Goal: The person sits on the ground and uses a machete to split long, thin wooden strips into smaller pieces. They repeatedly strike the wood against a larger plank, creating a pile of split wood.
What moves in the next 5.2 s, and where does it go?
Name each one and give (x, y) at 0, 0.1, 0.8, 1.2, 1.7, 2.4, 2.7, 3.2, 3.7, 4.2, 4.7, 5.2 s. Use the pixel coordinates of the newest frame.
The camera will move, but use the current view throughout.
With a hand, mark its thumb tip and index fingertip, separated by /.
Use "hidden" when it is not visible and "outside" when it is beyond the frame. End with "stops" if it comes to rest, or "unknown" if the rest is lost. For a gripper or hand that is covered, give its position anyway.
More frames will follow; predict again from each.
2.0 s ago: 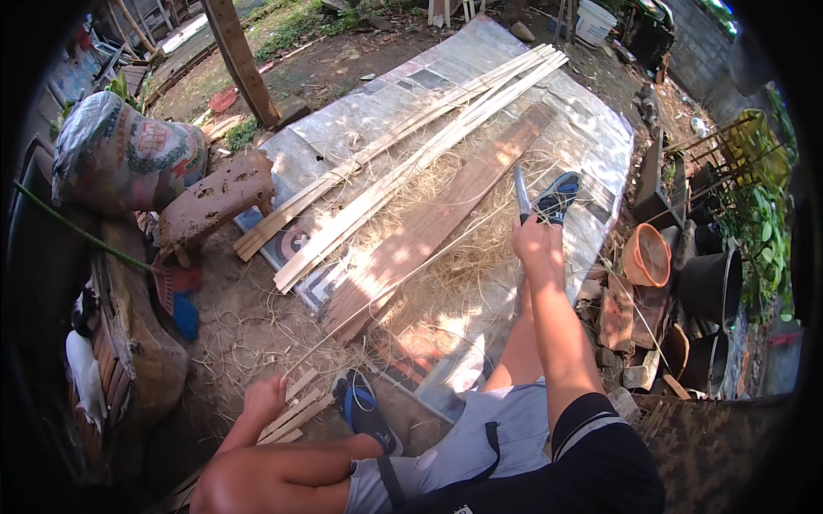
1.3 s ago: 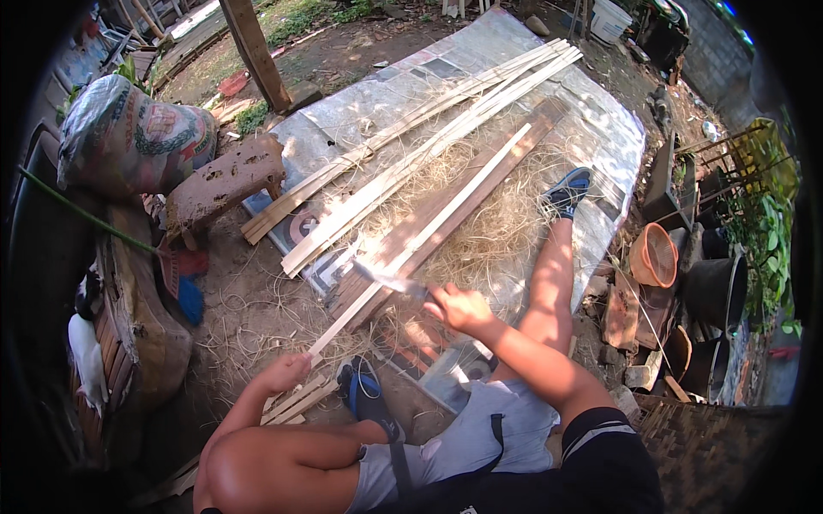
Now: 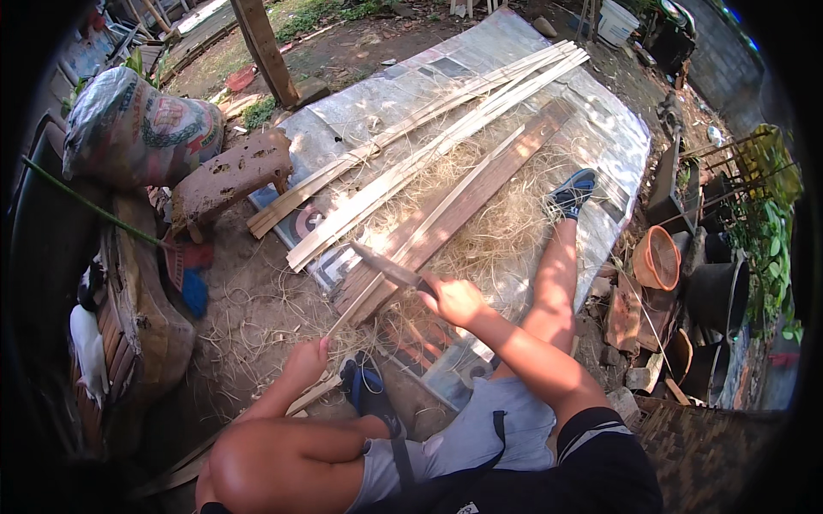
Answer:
machete with dark handle: (393, 270) (379, 300) (464, 228) (441, 248) (356, 332) (442, 236) (439, 232) (385, 311) (461, 223) (432, 251) (465, 221) (426, 251)
long thin pale wooden strip: (373, 285) (371, 291) (386, 295) (373, 295) (362, 293) (339, 327) (340, 326) (332, 334) (334, 333) (336, 331) (317, 349) (329, 333)
left hand: (327, 343)/(323, 352) (324, 347)/(320, 356) (327, 343)/(317, 348) (321, 339)/(310, 343) (315, 348)/(310, 357) (285, 392)/(281, 402) (288, 372)/(293, 390) (281, 391)/(281, 403) (316, 357)/(308, 364) (312, 357)/(312, 380) (288, 378)/(288, 393) (322, 345)/(312, 351)
right hand: (426, 289)/(435, 275) (417, 303)/(423, 286) (475, 256)/(485, 252) (459, 279)/(470, 263) (399, 335)/(401, 312) (454, 263)/(465, 254) (451, 262)/(462, 256) (424, 326)/(424, 305) (468, 255)/(481, 247) (448, 281)/(460, 269) (475, 251)/(487, 247) (443, 283)/(457, 269)

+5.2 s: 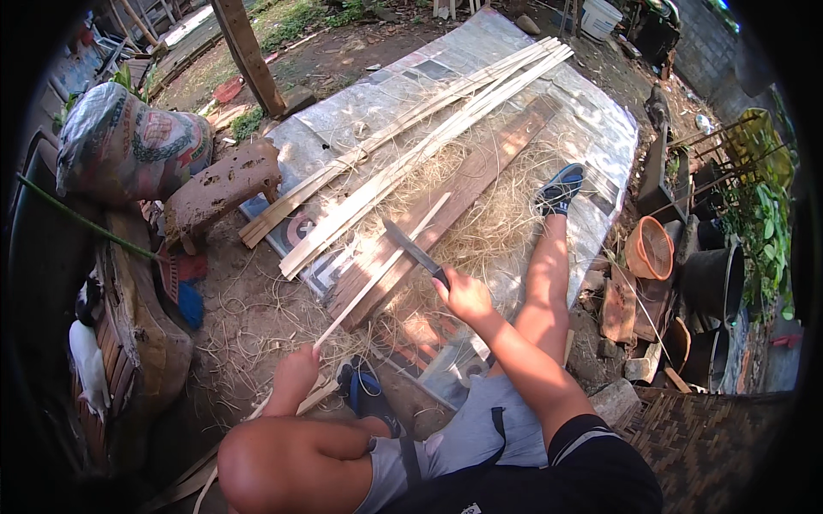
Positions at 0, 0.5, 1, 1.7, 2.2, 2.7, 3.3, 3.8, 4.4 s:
machete with dark handle: (415, 252) (372, 296) (445, 224) (460, 229) (372, 313) (373, 292) (454, 234) (403, 287) (466, 245)
long thin pale wooden strip: (324, 338) (325, 346) (315, 365) (304, 376) (319, 346) (320, 351) (312, 363) (304, 369) (261, 347)
left hand: (318, 350)/(308, 356) (317, 357)/(315, 373) (297, 381)/(298, 399) (287, 394)/(290, 410) (320, 353)/(310, 357) (323, 348)/(321, 360) (305, 366)/(306, 382) (294, 371)/(296, 394) (309, 302)/(299, 310)
right hand: (433, 283)/(447, 268) (401, 321)/(410, 307) (455, 252)/(468, 247) (462, 261)/(475, 258) (408, 337)/(414, 316) (391, 334)/(398, 313) (459, 264)/(472, 262) (430, 309)/(439, 292) (473, 273)/(480, 268)

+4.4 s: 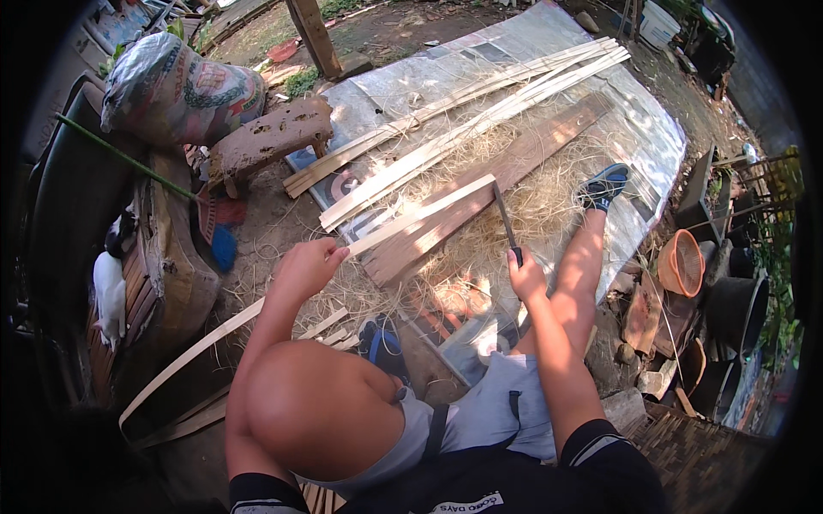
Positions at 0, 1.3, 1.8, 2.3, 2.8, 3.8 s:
machete with dark handle: (507, 222) (512, 242) stops
long thin pale wooden strip: (289, 289) (306, 334) (291, 349) (298, 343) (293, 350) (261, 365)
left hand: (346, 251)/(335, 259) (362, 312)/(352, 317) (269, 366)/(284, 368) (295, 363)/(310, 364) (286, 366)/(273, 366) (258, 367)/(251, 376)
right hand: (509, 253)/(517, 249) (445, 253)/(440, 246) (445, 244)/(432, 253) (446, 246)/(432, 254) (444, 248)/(429, 256) (480, 253)/(455, 258)

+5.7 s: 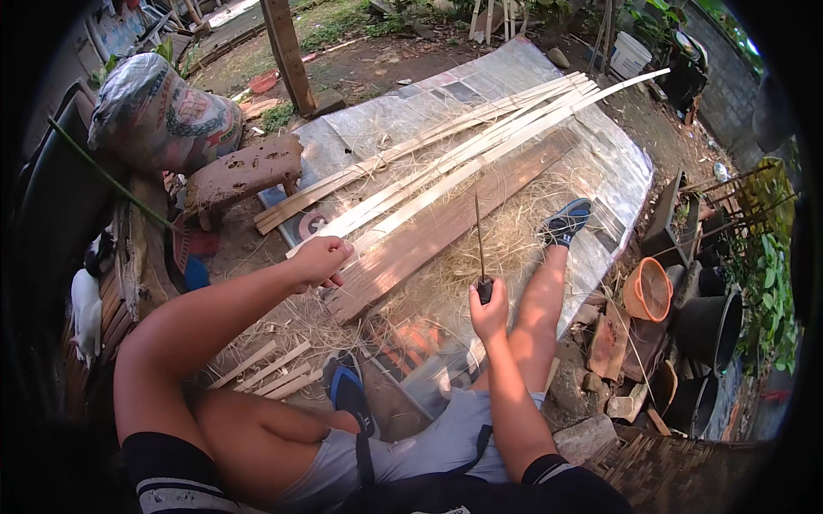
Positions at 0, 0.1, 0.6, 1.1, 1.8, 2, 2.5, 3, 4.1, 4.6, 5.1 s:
machete with dark handle: (481, 251) (461, 248) (394, 311) (398, 290) (382, 293) (366, 313) (353, 327) (371, 293) (330, 352) (312, 364) (385, 283)
long thin pale wooden strip: (482, 161) (478, 197) (486, 206) (468, 223) (457, 223) (448, 227) (457, 225) (454, 222) stops
left hand: (352, 248)/(347, 261) (357, 271)/(353, 283) (432, 250)/(415, 240) (456, 239)/(452, 235) (454, 228)/(446, 235) (453, 229)/(444, 233) (458, 236)/(445, 237) (461, 229)/(447, 235) (453, 223)/(442, 232) (451, 227)/(442, 229) (449, 234)/(436, 231)
right hand: (471, 290)/(489, 279) (450, 297)/(465, 281) (386, 336)/(390, 324) (396, 357)/(398, 345) (392, 368)/(389, 351) (383, 380)/(380, 365) (376, 364)/(377, 355) (386, 341)/(388, 335) (363, 375)/(364, 362) (349, 374)/(355, 366) (398, 358)/(395, 343)

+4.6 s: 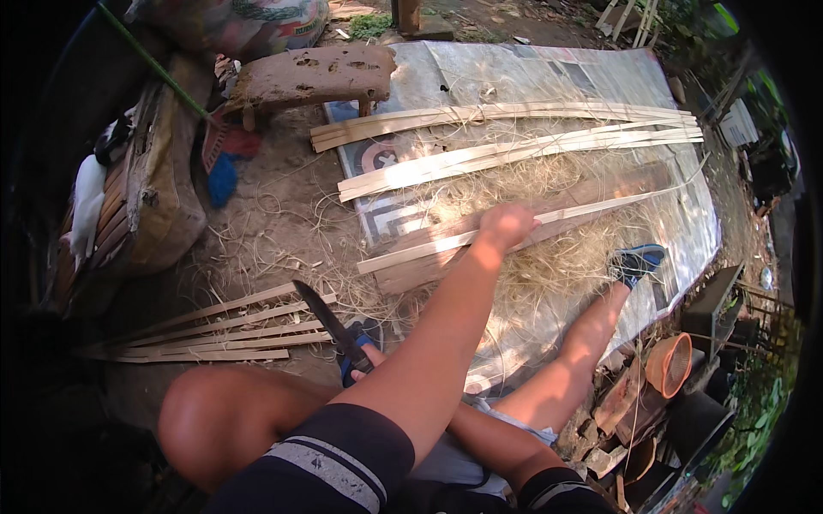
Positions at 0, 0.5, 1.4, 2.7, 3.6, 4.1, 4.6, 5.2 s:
machete with dark handle: (332, 325) (440, 252) (454, 250) (403, 289) (542, 244) (398, 290) (511, 245) (531, 249)
long thin pale wooden strip: (540, 218) (536, 218) (541, 218) (523, 226) (505, 236) (511, 227) (494, 237) (494, 243)
left hand: (538, 222)/(525, 219) (532, 229)/(518, 218) (536, 230)/(526, 217) (362, 283)/(357, 297) (324, 300)/(317, 306) (338, 300)/(329, 305) (320, 312)/(309, 316) (319, 309)/(307, 314)
right hand: (372, 353)/(379, 339) (425, 340)/(426, 321) (393, 359)/(395, 336) (446, 311)/(465, 309) (530, 276)/(539, 284) (455, 307)/(474, 294) (516, 287)/(530, 288) (514, 287)/(528, 291)

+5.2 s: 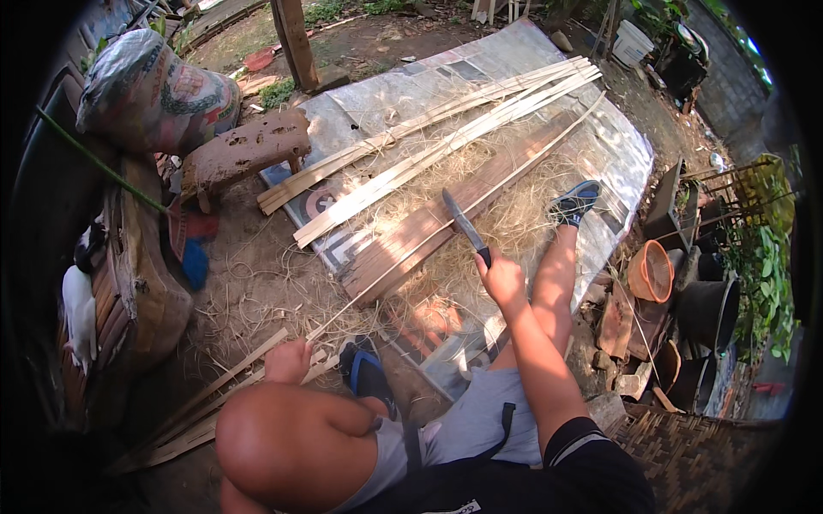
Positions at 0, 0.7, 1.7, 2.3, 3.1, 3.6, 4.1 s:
machete with dark handle: (465, 226) (375, 312) (388, 281) (378, 277) (434, 241) (408, 257) (400, 270)
long thin pale wooden strip: (433, 235) (425, 237) (418, 238) (408, 233) (403, 251) stops
left hand: (310, 345)/(302, 354) (306, 334)/(314, 349) (312, 344)/(304, 340) (311, 338)/(305, 349) (311, 346)/(302, 355) (313, 345)/(311, 364) (305, 352)/(307, 370)
right hand: (464, 262)/(479, 261) (413, 321)/(426, 310) (420, 303)/(431, 292) (405, 304)/(417, 290) (451, 273)/(465, 268) (427, 290)/(437, 274) (431, 301)/(443, 290)

